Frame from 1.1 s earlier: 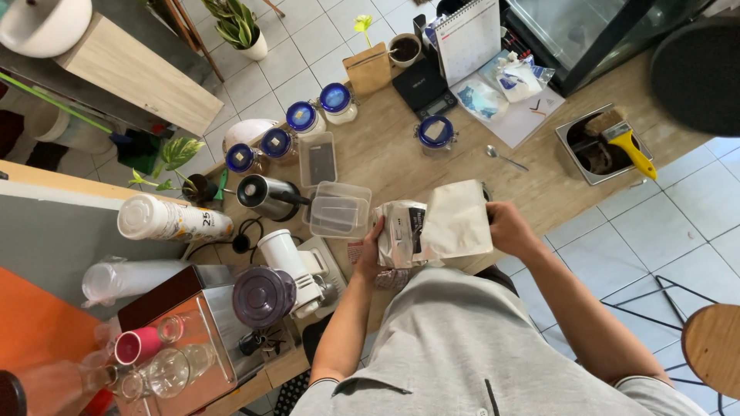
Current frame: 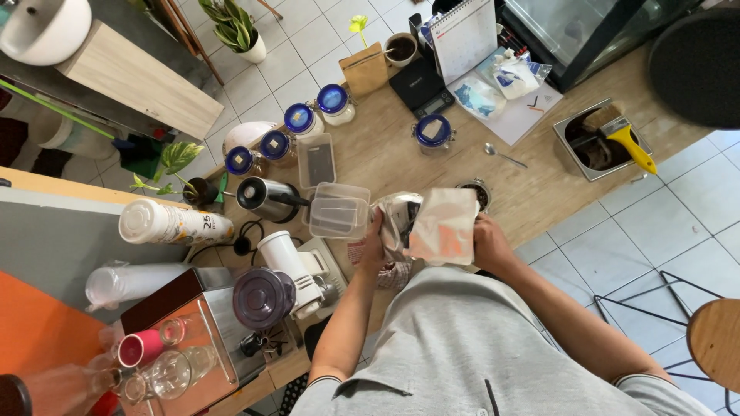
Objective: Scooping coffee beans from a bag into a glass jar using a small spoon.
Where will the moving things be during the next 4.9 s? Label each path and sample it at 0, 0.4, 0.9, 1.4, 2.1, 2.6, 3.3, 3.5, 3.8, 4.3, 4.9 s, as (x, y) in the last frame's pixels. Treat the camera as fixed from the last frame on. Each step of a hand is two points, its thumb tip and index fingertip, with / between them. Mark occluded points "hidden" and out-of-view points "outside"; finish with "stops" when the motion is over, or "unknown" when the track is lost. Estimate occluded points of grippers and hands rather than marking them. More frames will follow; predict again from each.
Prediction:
white foil coffee bean bag: (428, 228) (425, 223) (435, 208) (394, 202) (410, 215) (422, 221) (423, 235) (428, 240) (426, 246) (410, 223) (416, 226)
small metal scooping spoon: hidden hidden (494, 190) (511, 170) (483, 196) hidden hidden hidden hidden (494, 212) hidden
left hand: (376, 210)/(395, 209) (380, 204)/(396, 205) (382, 201)/(401, 203) (353, 216)/(373, 208) (376, 214)/(389, 213) (372, 214)/(394, 213) (376, 213)/(389, 218) (379, 215)/(391, 220) (374, 216)/(385, 221) (376, 206)/(414, 208) (377, 212)/(407, 213)
right hand: (451, 240)/(459, 240) (444, 227)/(446, 222) (482, 196)/(477, 185) (524, 161)/(515, 163) (498, 187)/(487, 193) (460, 250)/(461, 234) (452, 245)/(456, 234) (445, 244)/(448, 238) (452, 239)/(450, 244) (570, 204)/(544, 222) (448, 226)/(459, 227)

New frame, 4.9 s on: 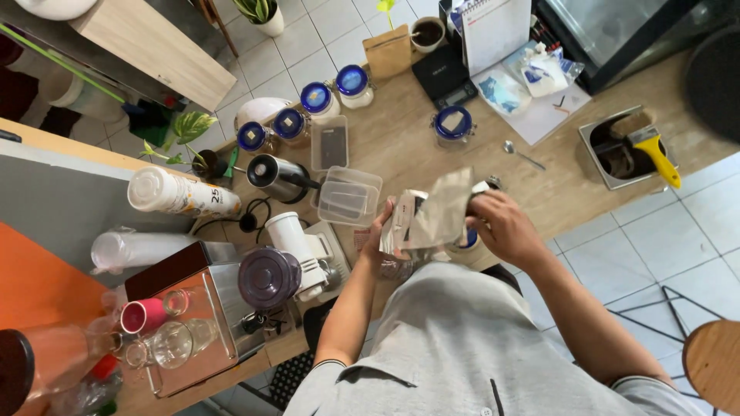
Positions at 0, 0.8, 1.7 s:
white foil coffee bean bag: (428, 215) (433, 218) (442, 209)
left hand: (390, 198)/(420, 201) (390, 199)/(403, 203) (399, 181)/(414, 197)
right hand: (464, 219)/(475, 220) (469, 243)/(472, 229) (494, 206)/(490, 202)

